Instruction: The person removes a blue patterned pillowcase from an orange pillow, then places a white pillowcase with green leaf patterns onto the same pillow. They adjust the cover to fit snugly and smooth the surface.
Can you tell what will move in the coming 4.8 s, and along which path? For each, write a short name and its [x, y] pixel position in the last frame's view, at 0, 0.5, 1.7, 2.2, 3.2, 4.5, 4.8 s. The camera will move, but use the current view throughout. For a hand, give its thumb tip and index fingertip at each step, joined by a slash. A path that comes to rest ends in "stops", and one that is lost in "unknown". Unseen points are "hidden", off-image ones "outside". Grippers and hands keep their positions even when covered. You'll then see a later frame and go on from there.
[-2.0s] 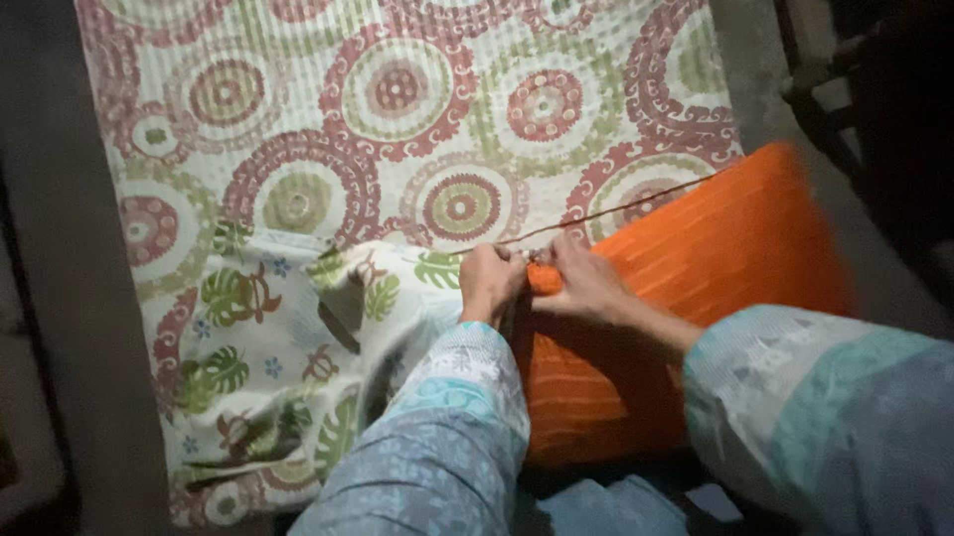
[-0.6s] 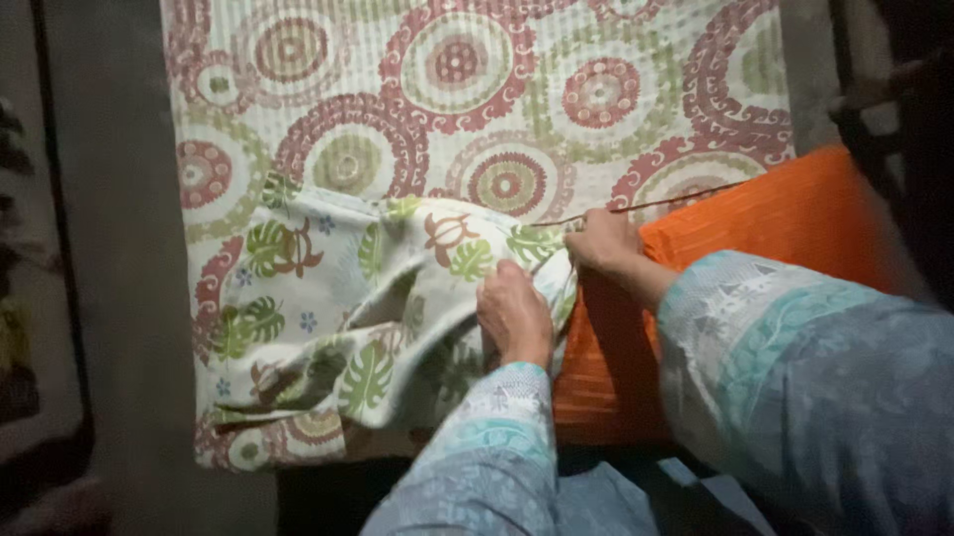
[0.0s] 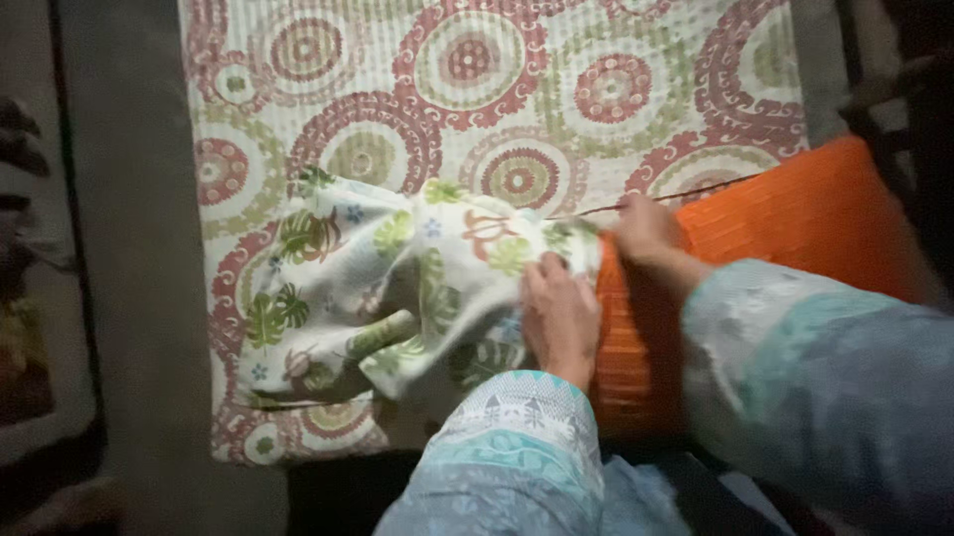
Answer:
orange pillow: [671, 298] [705, 282] [707, 314] [713, 287] [710, 302] [681, 316] [683, 317]
white pillowcase with green leaves: [417, 290] [413, 295] [421, 307] [426, 274] [437, 290] [427, 257] [429, 255]
left hand: [574, 282]/[560, 274] [575, 316]/[576, 313] [576, 322]/[562, 319] [535, 309]/[493, 299] [579, 304]/[562, 290] [548, 226]/[546, 218] [536, 215]/[508, 206]
right hand: [602, 227]/[617, 216] [530, 265]/[554, 232] [607, 340]/[596, 317] [598, 272]/[616, 253] [597, 268]/[602, 258] [610, 274]/[627, 200] [614, 272]/[638, 226]

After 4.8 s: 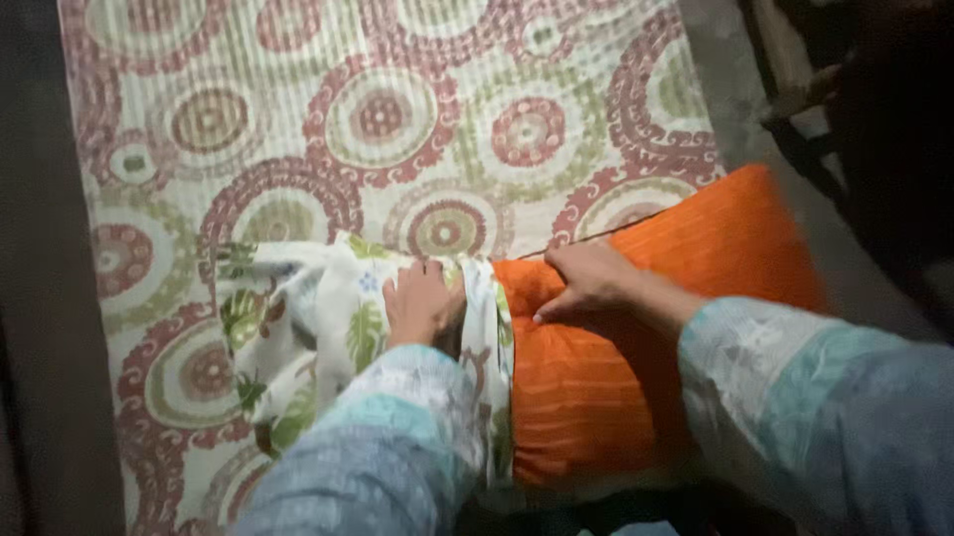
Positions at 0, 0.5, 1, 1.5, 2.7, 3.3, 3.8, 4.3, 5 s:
orange pillow: [611, 350] [614, 334] [605, 161] [567, 286] [572, 328] [568, 322] [553, 335] [538, 331] [546, 315]
white pillowcase with green leaves: [358, 328] [353, 331] [302, 161] [347, 288] [368, 311] [364, 283] [387, 302] [375, 304] [362, 316]
left hand: [458, 271]/[432, 264] [424, 270]/[413, 271] [358, 165]/[341, 161] [414, 345]/[398, 341] [433, 276]/[418, 268] [413, 254]/[393, 245] [458, 274]/[451, 281] [456, 304]/[450, 294] [395, 368]/[390, 369]
right hand: [539, 316]/[558, 266] [549, 302]/[553, 282] [529, 196]/[509, 177] [537, 340]/[538, 327] [458, 243]/[487, 223] [492, 235]/[516, 228] [460, 248]/[482, 245] [440, 241]/[456, 237] [415, 316]/[403, 274]

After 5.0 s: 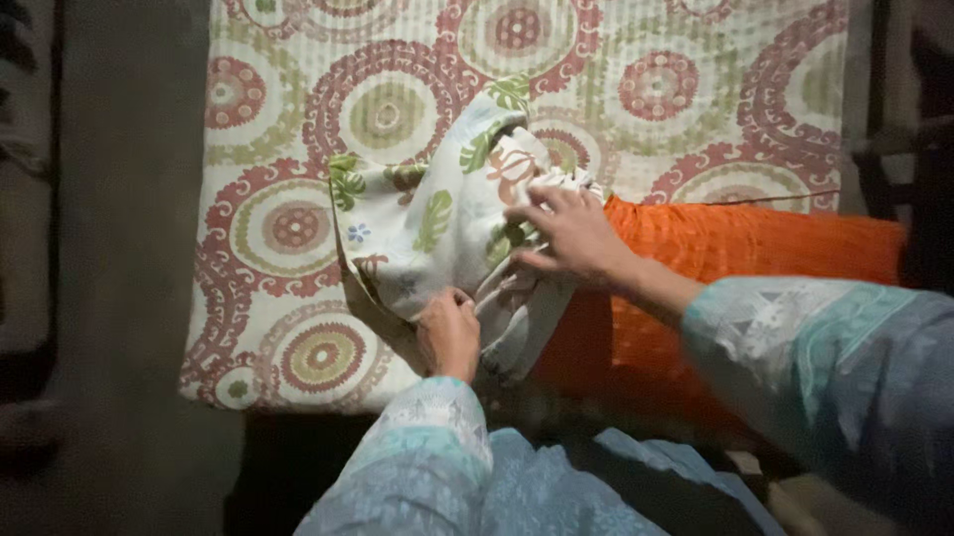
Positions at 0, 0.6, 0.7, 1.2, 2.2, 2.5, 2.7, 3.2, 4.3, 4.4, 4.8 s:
orange pillow: [663, 290] [672, 290] [668, 292] [664, 296] [683, 292] [690, 298] [682, 300] [676, 303] [645, 296] [619, 309] [635, 277]
white pillowcase with green leaves: [455, 238] [467, 230] [462, 232] [457, 244] [480, 241] [485, 240] [481, 246] [472, 225] [487, 228] [480, 231] [478, 222]
left hand: [466, 301]/[459, 301] [475, 302]/[467, 298] [495, 315]/[487, 312] [421, 335]/[390, 341] [536, 332]/[493, 307] [565, 317]/[558, 305] [570, 331]/[558, 325] [532, 234]/[512, 217] [575, 245]/[569, 238] [557, 233]/[552, 231] [426, 263]/[414, 240]
right hand: [519, 254]/[517, 207] [528, 308]/[488, 286] [537, 299]/[505, 278] [540, 293]/[526, 281] [571, 314]/[553, 291] [565, 231]/[570, 196] [569, 191]/[601, 174] [614, 201]/[636, 181] [554, 170]/[542, 163] [549, 183]/[552, 180] [567, 162]/[580, 160]

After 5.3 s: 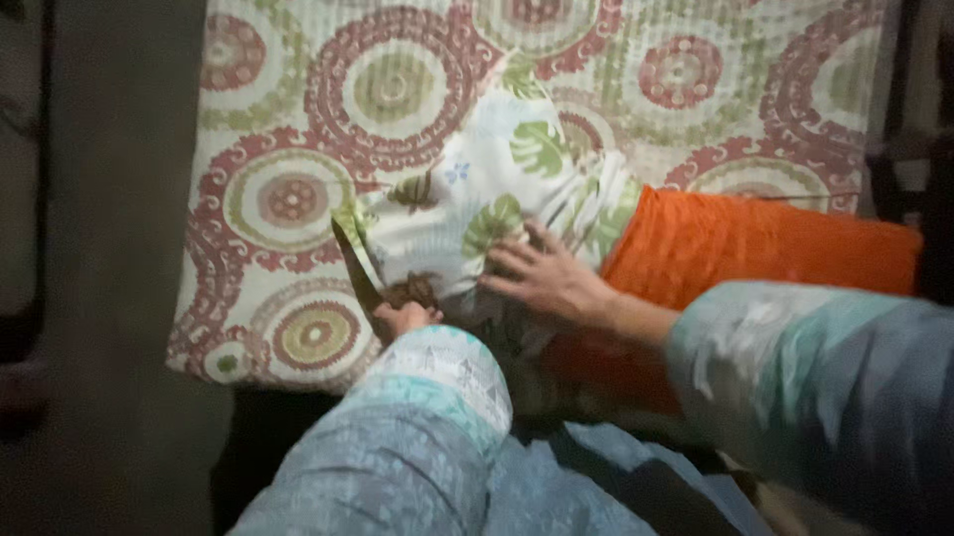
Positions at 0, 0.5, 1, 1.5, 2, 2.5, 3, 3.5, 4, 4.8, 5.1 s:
orange pillow: [678, 275] [701, 294] [709, 291] [680, 275] [668, 256] [654, 279] [653, 274] [770, 170] [695, 267] [657, 246] [642, 259]
white pillowcase with green leaves: [484, 208] [508, 234] [505, 227] [495, 222] [507, 199] [514, 191] [515, 179] [536, 63] [497, 215] [500, 213] [493, 222]
left hand: [413, 304]/[385, 303] [520, 339]/[511, 340] [545, 301]/[508, 278] [547, 281]/[535, 281] [546, 239]/[545, 230] [568, 196]/[542, 203] [567, 247]/[546, 228] [585, 187]/[537, 165] [490, 252]/[483, 265] [564, 256]/[544, 243] [523, 170]/[489, 182]
right hand: [521, 294]/[479, 274] [567, 287]/[544, 263] [567, 239]/[586, 217] [604, 189]/[619, 178] [553, 141]/[587, 101] [607, 159]/[629, 168] [606, 160]/[626, 202] [641, 64]/[687, 92] [584, 332]/[595, 316] [592, 119]/[630, 121] [585, 153]/[600, 152]

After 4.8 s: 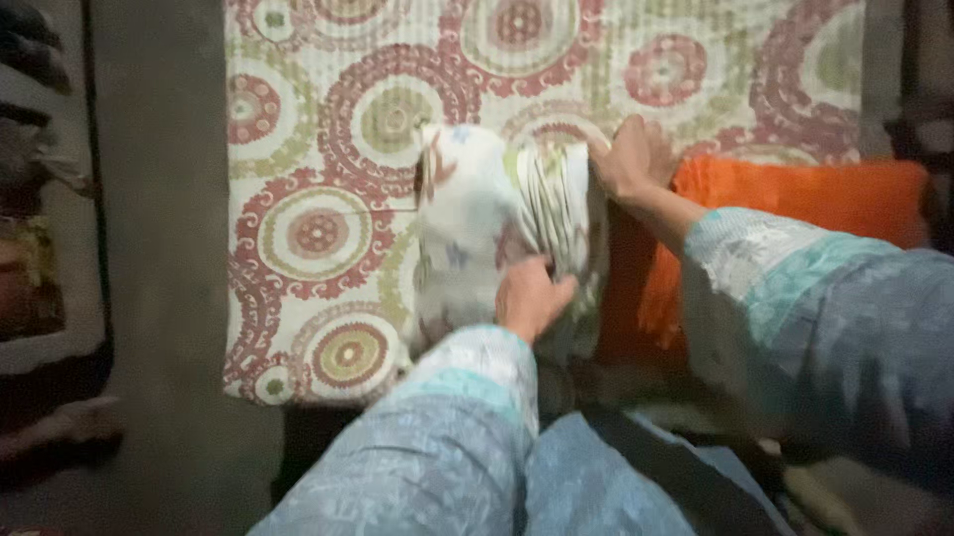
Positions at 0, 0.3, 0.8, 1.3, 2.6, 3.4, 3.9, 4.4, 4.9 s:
orange pillow: [663, 261] [651, 273] [662, 272] [673, 284] [667, 261] [705, 244] [720, 240] [681, 260] [727, 260]
white pillowcase with green leaves: [507, 238] [500, 248] [514, 226] [518, 229] [518, 239] [539, 234] [575, 264] [575, 273] [585, 275]
left hand: [570, 277]/[551, 265] [523, 199]/[492, 212] [583, 191]/[567, 189] [568, 201]/[537, 168] [602, 310]/[589, 297] [620, 314]/[601, 298] [679, 317]/[660, 314] [685, 322]/[659, 313] [693, 315]/[661, 318]
right hand: [590, 142]/[628, 141] [587, 174]/[602, 171] [651, 164]/[659, 179] [672, 187]/[685, 183] [653, 327]/[668, 341] [690, 292]/[699, 314] [682, 302]/[669, 322] [815, 330]/[883, 339] outside/[904, 279]

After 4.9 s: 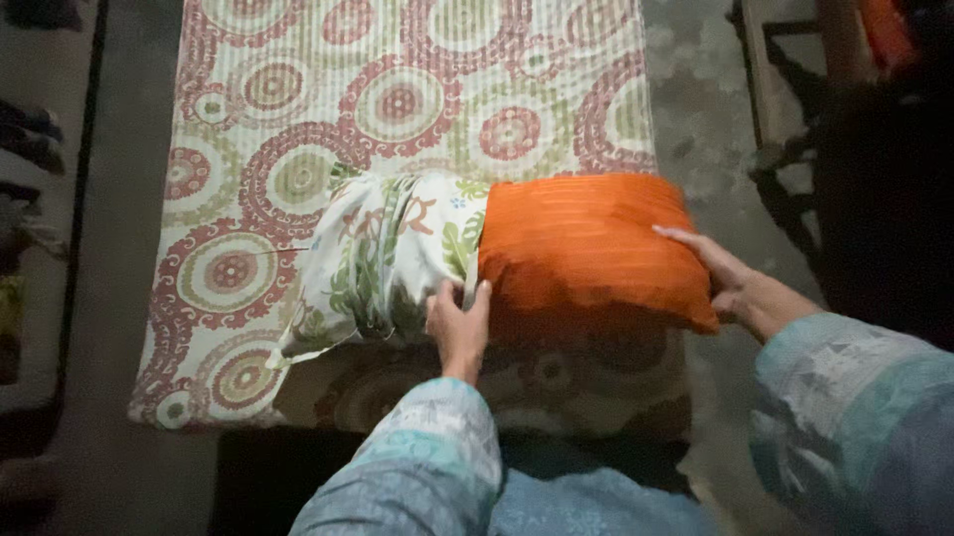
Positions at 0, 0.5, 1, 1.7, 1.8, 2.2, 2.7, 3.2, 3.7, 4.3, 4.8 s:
orange pillow: [537, 253] [534, 224] [508, 249] [487, 192] [476, 168] [503, 180] [521, 247] [558, 270] [549, 250] [539, 256] [522, 268]
white pillowcase with green leaves: [391, 256] [383, 232] [361, 250] [348, 235] [328, 200] [439, 67] [457, 141] stops
left hand: [485, 286]/[466, 293] [506, 227]/[483, 244] [451, 272]/[430, 273] [412, 207]/[417, 210] [368, 147]/[408, 128] [437, 201]/[427, 202] [476, 269]/[454, 243] [556, 198]/[563, 186] [537, 189]/[531, 189] [525, 200]/[519, 201] [513, 214]/[501, 198]
right hand: [658, 231]/[663, 252] [630, 216]/[603, 234] [633, 221]/[592, 226] [584, 174]/[550, 170] [572, 147]/[526, 142] [517, 314]/[528, 323] [620, 319]/[635, 325] [580, 233]/[584, 240] [585, 205]/[581, 212] [544, 200]/[546, 199] [579, 247]/[573, 245]

